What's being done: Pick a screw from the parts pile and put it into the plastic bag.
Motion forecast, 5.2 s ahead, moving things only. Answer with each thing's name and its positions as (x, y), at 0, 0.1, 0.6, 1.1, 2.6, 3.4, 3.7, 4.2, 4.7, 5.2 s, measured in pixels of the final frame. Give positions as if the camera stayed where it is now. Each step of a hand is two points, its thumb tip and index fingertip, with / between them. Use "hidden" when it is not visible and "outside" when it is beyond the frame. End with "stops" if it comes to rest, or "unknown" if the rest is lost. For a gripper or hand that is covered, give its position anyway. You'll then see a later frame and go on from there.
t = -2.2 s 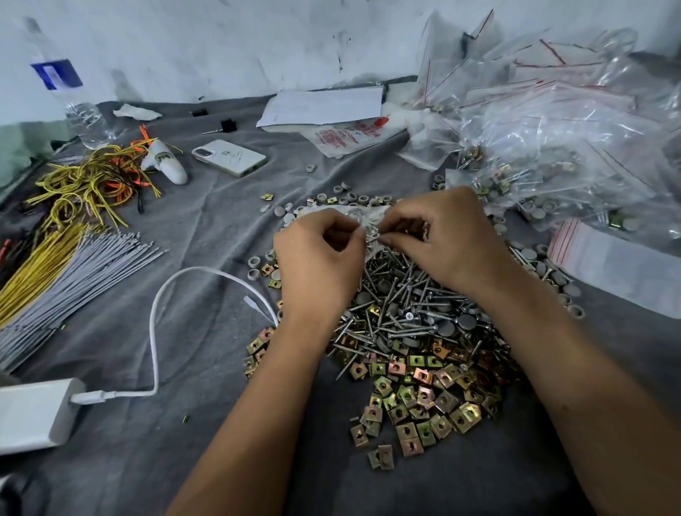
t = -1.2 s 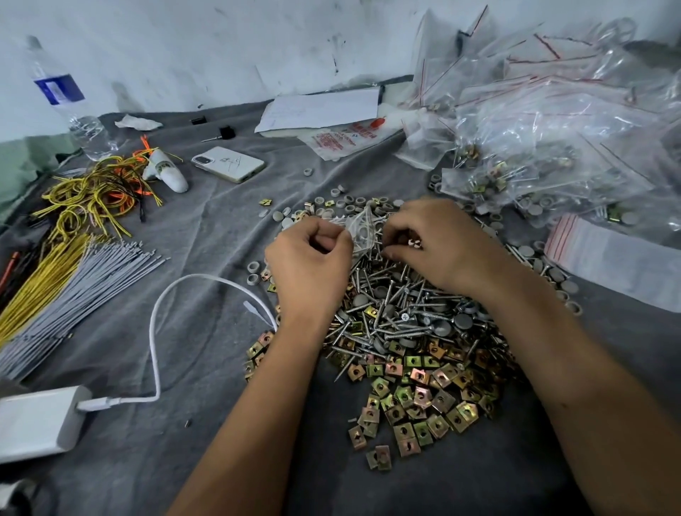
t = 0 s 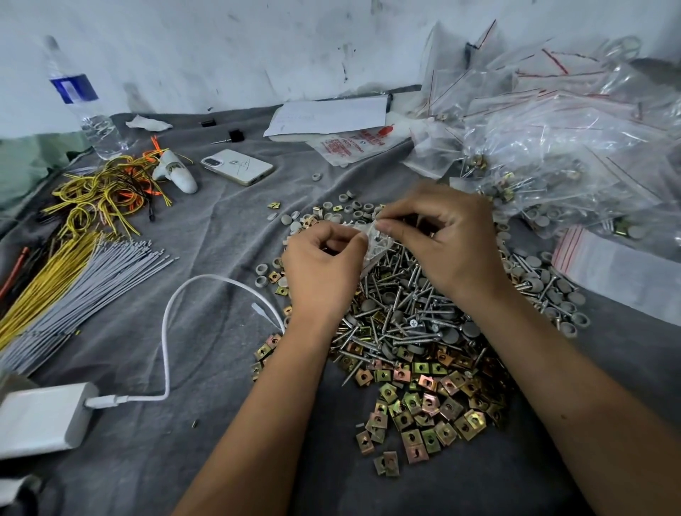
small clear zip bag: (373, 243) (374, 242) (371, 228) (368, 226) (333, 218) (344, 231) (340, 234) (332, 228) (341, 232) (348, 238)
left hand: (361, 234)/(365, 239) (360, 235)/(364, 240) (354, 233)/(357, 238) (357, 226)/(362, 230) (310, 221)/(318, 227) (328, 239)/(331, 248) (329, 232)/(333, 239) (309, 227)/(315, 231) (323, 229)/(326, 235) (336, 232)/(337, 240)
right hand: (377, 222)/(380, 214) (376, 225)/(381, 217) (396, 203)/(396, 192) (376, 239)/(366, 221) (365, 293)/(370, 274) (363, 239)/(364, 224) (346, 235)/(345, 225) (347, 263)/(348, 252) (345, 265)/(344, 257) (362, 236)/(362, 221)

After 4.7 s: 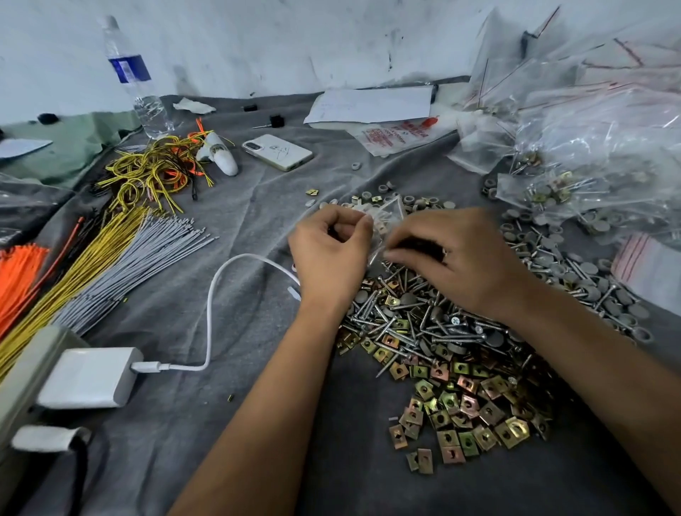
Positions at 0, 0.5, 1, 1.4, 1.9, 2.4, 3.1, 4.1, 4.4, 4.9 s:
small clear zip bag: (383, 221) (391, 228) (349, 214) (368, 219) (384, 228) (373, 220) (389, 234) (384, 234) stops
left hand: (365, 218)/(368, 223) (378, 222)/(379, 230) (331, 209)/(331, 215) (348, 212)/(352, 215) (370, 218)/(371, 222) (357, 212)/(357, 219) (384, 236)/(380, 242) (367, 221)/(364, 233) stops
right hand: (387, 255)/(387, 247) (407, 227)/(407, 212) (353, 315)/(326, 305) (381, 251)/(378, 237) (398, 235)/(404, 220) (398, 307)/(406, 295) (406, 249)/(407, 238) (394, 314)/(377, 306) (392, 308)/(391, 291) (388, 283)/(386, 276)

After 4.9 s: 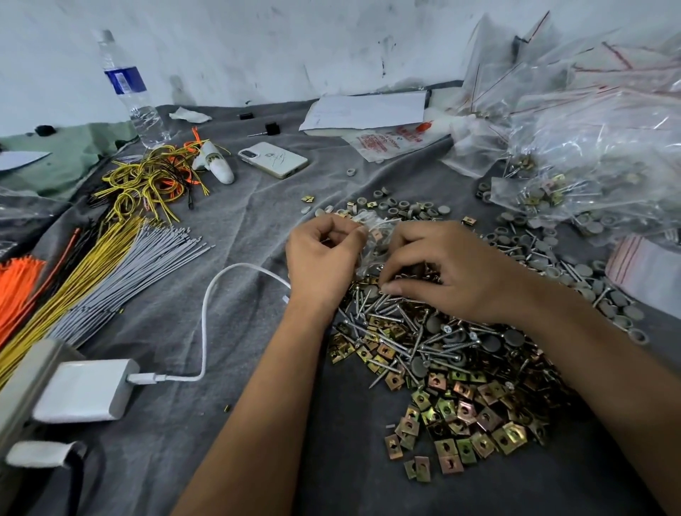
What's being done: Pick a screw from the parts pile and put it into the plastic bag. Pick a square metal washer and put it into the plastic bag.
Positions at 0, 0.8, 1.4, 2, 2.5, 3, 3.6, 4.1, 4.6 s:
small clear zip bag: (376, 238) (368, 235) (371, 234) (350, 227) (342, 222) (373, 234) (349, 226) (339, 221) (340, 223)
left hand: (362, 229)/(360, 239) (348, 224)/(351, 229) (354, 223)/(357, 229) (328, 215)/(331, 222) (319, 214)/(321, 221) (360, 224)/(362, 229) (325, 215)/(328, 218) (316, 211)/(320, 221) (317, 212)/(320, 221)
right hand: (383, 289)/(381, 282) (378, 282)/(375, 269) (391, 233)/(389, 222) (368, 292)/(367, 274) (378, 256)/(378, 258) (387, 240)/(387, 220) (371, 282)/(373, 271) (354, 308)/(358, 297) (361, 299)/(358, 288)

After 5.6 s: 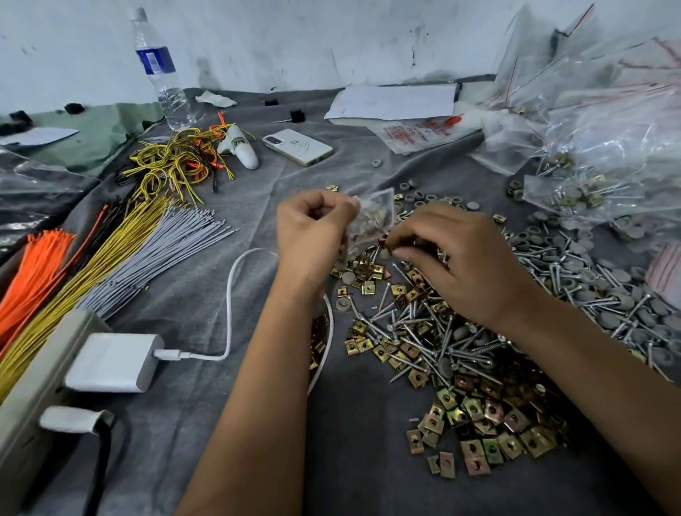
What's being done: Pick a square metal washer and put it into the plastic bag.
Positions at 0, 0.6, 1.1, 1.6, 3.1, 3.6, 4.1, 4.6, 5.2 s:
small clear zip bag: (369, 220) (375, 225) (343, 211) (334, 205) (346, 214) (357, 216) (320, 200) (314, 201) (352, 214)
left hand: (351, 208)/(354, 212) (358, 211)/(362, 214) (323, 204)/(324, 206) (316, 203)/(315, 202) (327, 201)/(326, 207) (344, 202)/(346, 209) (298, 194)/(297, 202) (295, 195)/(292, 203) (332, 198)/(332, 203)
right hand: (399, 251)/(393, 239) (400, 242)/(404, 221) (296, 373)/(297, 329) (341, 323)/(329, 314) (354, 268)/(352, 246) (373, 219)/(372, 203) (336, 284)/(331, 263) (351, 282)/(358, 260) (376, 212)/(380, 195)

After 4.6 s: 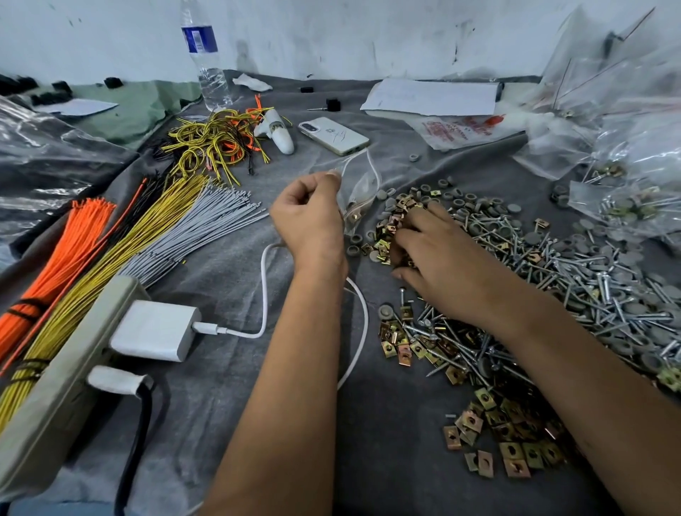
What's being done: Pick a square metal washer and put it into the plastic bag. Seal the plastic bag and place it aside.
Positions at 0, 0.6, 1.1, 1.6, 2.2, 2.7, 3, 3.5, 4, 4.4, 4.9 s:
small clear zip bag: (359, 189) (398, 205) (401, 207) (365, 205) (372, 204) (404, 218) (405, 218) (405, 223) (393, 216) (411, 221) (451, 232)
left hand: (338, 182)/(338, 189) (376, 188)/(377, 192) (380, 190)/(381, 196) (347, 187)/(349, 193) (343, 197)/(346, 198) (396, 214)/(397, 216) (399, 216)/(398, 220) (393, 192)/(389, 207) (316, 197)/(329, 194) (357, 185)/(359, 182) (448, 208)/(457, 213)
right hand: (388, 274)/(396, 252) (425, 205)/(430, 188) (431, 196)/(439, 185) (401, 256)/(401, 233) (427, 211)/(424, 207) (446, 214)/(441, 200) (427, 233)/(417, 226) (433, 240)/(423, 213) (417, 236)/(405, 223) (450, 229)/(441, 217) (485, 183)/(467, 172)

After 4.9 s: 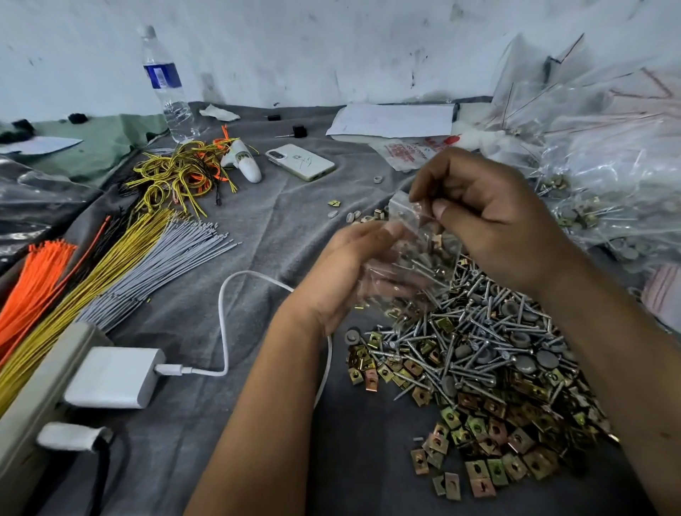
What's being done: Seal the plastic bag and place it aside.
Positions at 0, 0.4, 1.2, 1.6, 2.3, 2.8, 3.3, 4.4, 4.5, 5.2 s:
small clear zip bag: (406, 255) (426, 251) (435, 228) (428, 231) (453, 232) (458, 243) (459, 238) (445, 269) stops
left hand: (402, 233)/(413, 236) (409, 238)/(419, 237) (435, 271)/(423, 232) (438, 273)/(435, 228) (419, 244)/(445, 251) (444, 308)/(447, 278) (446, 256)/(440, 238) (430, 244)/(424, 243) (430, 244)/(426, 245) (423, 248)/(417, 247)
right hand: (433, 209)/(413, 201) (462, 196)/(462, 202) (469, 155)/(474, 168) (459, 152)/(465, 161) (483, 189)/(472, 210) (514, 170)/(496, 188) (492, 186)/(486, 188) (437, 235)/(436, 228) (437, 237)/(438, 232) (443, 237)/(444, 230)

